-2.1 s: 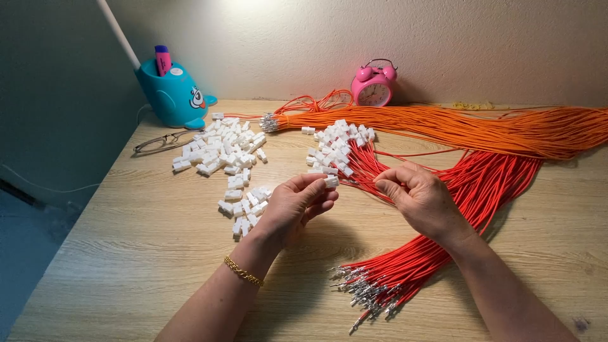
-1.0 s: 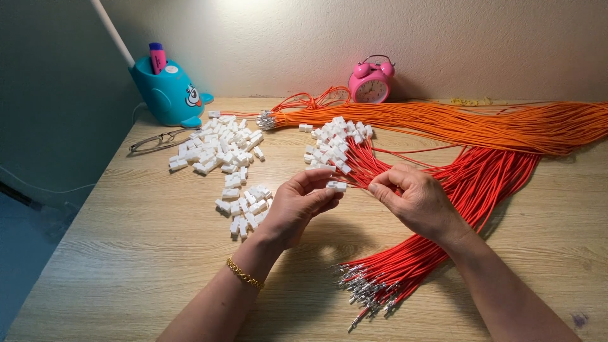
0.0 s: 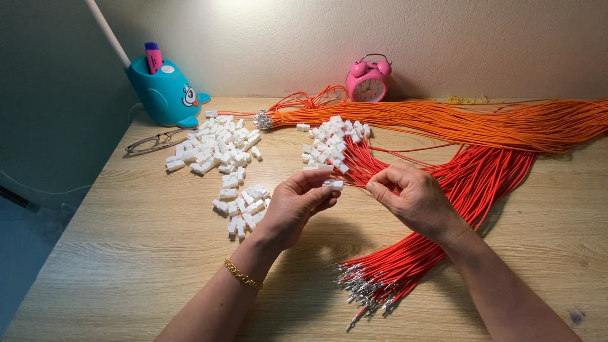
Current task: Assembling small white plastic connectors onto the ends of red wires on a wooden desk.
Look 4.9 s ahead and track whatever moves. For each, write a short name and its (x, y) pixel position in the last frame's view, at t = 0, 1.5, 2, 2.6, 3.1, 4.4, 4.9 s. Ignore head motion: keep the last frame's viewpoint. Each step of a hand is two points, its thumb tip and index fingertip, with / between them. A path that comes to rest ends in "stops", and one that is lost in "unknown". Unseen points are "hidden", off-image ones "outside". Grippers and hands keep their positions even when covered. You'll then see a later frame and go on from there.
small white plastic connector: (334, 184) (330, 181) (330, 181) (335, 184) (335, 184) (320, 176) (320, 176)
left hand: (332, 188)/(331, 172) (326, 182)/(327, 171) (325, 182)/(327, 170) (332, 187)/(334, 173) (332, 187)/(333, 173) (295, 209)/(298, 195) (295, 207)/(293, 202)
right hand: (371, 187)/(371, 188) (370, 189)/(370, 187) (372, 189)/(371, 187) (369, 190)/(367, 188) (369, 190)/(367, 189) (369, 234)/(373, 234) (358, 257)/(370, 256)

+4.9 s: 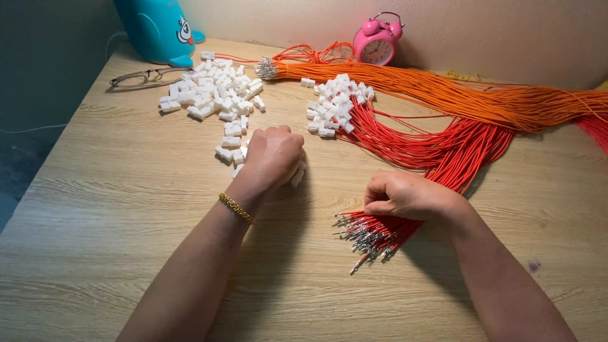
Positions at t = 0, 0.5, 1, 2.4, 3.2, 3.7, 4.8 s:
small white plastic connector: hidden hidden (331, 133) (331, 141) (337, 148) (339, 151) (330, 131)
red wire with metal terminal: (359, 213) (357, 154) (360, 136) (371, 136) (365, 147) (365, 148) hidden
left hand: (300, 163)/(298, 158) (299, 153)/(299, 148) (333, 134)/(338, 120) (329, 137)/(335, 130) (333, 138)/(341, 137) (338, 140)/(344, 139) (300, 162)/(300, 157)
right hand: (364, 211)/(374, 211) (372, 159)/(368, 158) (367, 136)/(364, 136) (384, 139)/(384, 141) (374, 148)/(373, 145) (368, 152)/(368, 147) (385, 201)/(389, 203)

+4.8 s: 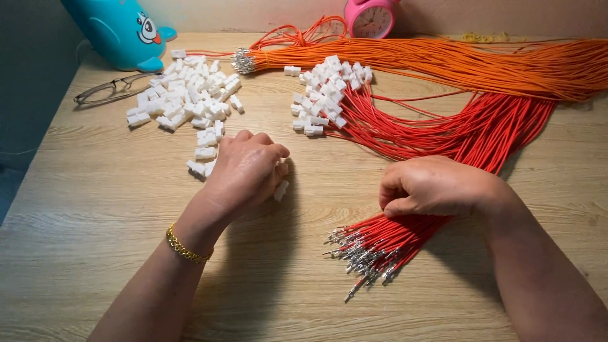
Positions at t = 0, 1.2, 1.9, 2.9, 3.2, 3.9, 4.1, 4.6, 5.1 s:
small white plastic connector: hidden (297, 155) (309, 144) (313, 142) (314, 145) (315, 147) (316, 147) (318, 149) (323, 154)
red wire with metal terminal: hidden hidden (354, 200) (360, 143) (363, 138) (359, 146) (360, 147) (359, 148) (357, 156)
left hand: (282, 168)/(282, 162) (294, 163)/(297, 158) (309, 155)/(313, 138) (312, 150)/(314, 139) (310, 148)/(315, 138) (311, 150)/(318, 136) (311, 150)/(318, 137) (313, 152)/(319, 139) (319, 156)/(324, 142)
right hand: (382, 212)/(389, 212) (370, 209)/(380, 204) (374, 198)/(383, 196) (383, 139)/(380, 143) (386, 140)/(385, 144) (387, 148)/(386, 151) (385, 150)/(387, 152) (384, 151)/(386, 154) (370, 157)/(372, 160)

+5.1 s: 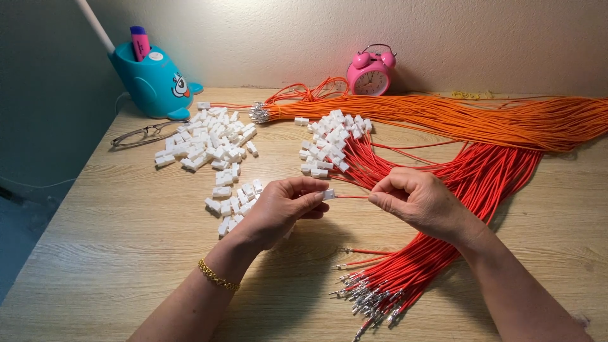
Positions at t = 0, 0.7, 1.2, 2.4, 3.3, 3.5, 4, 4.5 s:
small white plastic connector: (328, 195) (328, 193) (331, 197) (318, 174) (314, 199) (317, 200) (322, 202) (328, 204)
red wire with metal terminal: (359, 198) (359, 192) (358, 198) (348, 183) (347, 210) (359, 211) stops
red wire with metal terminal: hidden hidden hidden hidden (365, 213) (363, 196) (362, 191) (355, 195)
left hand: (324, 197)/(329, 185) (325, 197)/(330, 184) (329, 200)/(334, 187) (281, 170)/(285, 154) (304, 215)/(296, 212) (327, 204)/(325, 204) (323, 196)/(328, 180) (327, 194)/(329, 186)
right hand: (370, 199)/(372, 201) (371, 194)/(371, 196) (367, 200)/(367, 201) (376, 197)/(373, 190) (373, 226)/(382, 231) (371, 198)/(376, 202) (370, 192)/(366, 194) (366, 200)/(362, 196)

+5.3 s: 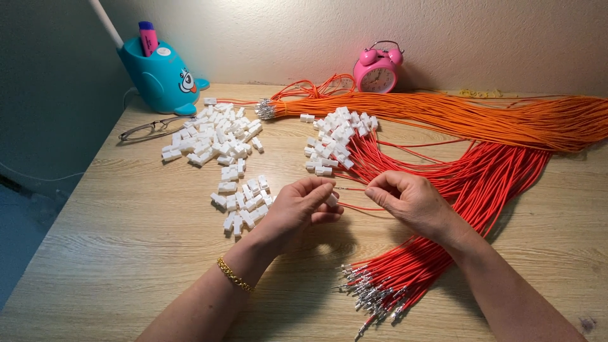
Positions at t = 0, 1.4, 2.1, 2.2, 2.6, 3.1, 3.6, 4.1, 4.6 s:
small white plastic connector: hidden (331, 187) (333, 187) (334, 186) (339, 191) (341, 193) (343, 195) (331, 182) (331, 182)
left hand: (333, 187)/(336, 184) (332, 187)/(339, 183) (322, 180)/(335, 182) (322, 180)/(335, 182) (327, 182)/(341, 184) (331, 185)/(342, 188) (334, 187)/(345, 188) (283, 148)/(279, 138) (283, 201)/(280, 185)
right hand: (369, 191)/(365, 192) (375, 184)/(374, 183) (377, 190)/(374, 187) (377, 190)/(375, 187) (373, 195)/(371, 194) (372, 195)/(370, 194) (366, 197)/(364, 196) (375, 183)/(371, 168) (373, 201)/(367, 192)

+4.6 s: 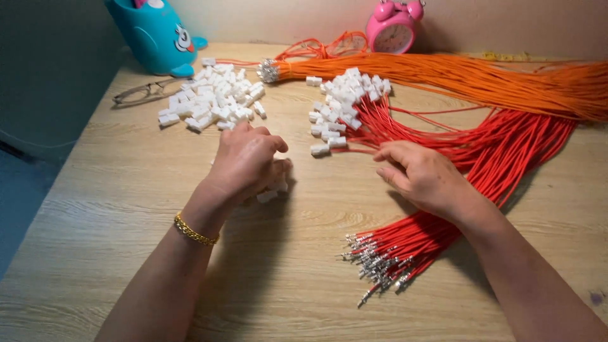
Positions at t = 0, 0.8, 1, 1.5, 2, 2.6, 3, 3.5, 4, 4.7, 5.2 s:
small white plastic connector: hidden hidden hidden hidden (336, 181) (339, 183) (335, 158) (332, 152) (331, 154) (338, 162) (339, 163)
small bunch of red wires: hidden (392, 230) (384, 194) (376, 159) (375, 160) (377, 156) (382, 149) stops
left hand: (287, 168)/(283, 152) (295, 169)/(297, 163) (322, 162)/(328, 150) (342, 165)/(340, 159) (343, 166)/(344, 164) (347, 166)/(347, 165) (327, 151)/(334, 144) (328, 154)/(332, 137) (335, 156)/(339, 141) (341, 173)/(340, 152) (343, 172)/(342, 154)
right hand: (383, 169)/(376, 160) (402, 231)/(410, 227) (396, 194)/(399, 198) (385, 168)/(384, 173) (382, 169)/(381, 173) (383, 163)/(380, 164) (391, 154)/(390, 155) (394, 150)/(393, 157) (394, 150)/(394, 159) (393, 157)/(392, 163) (392, 159)/(392, 163)

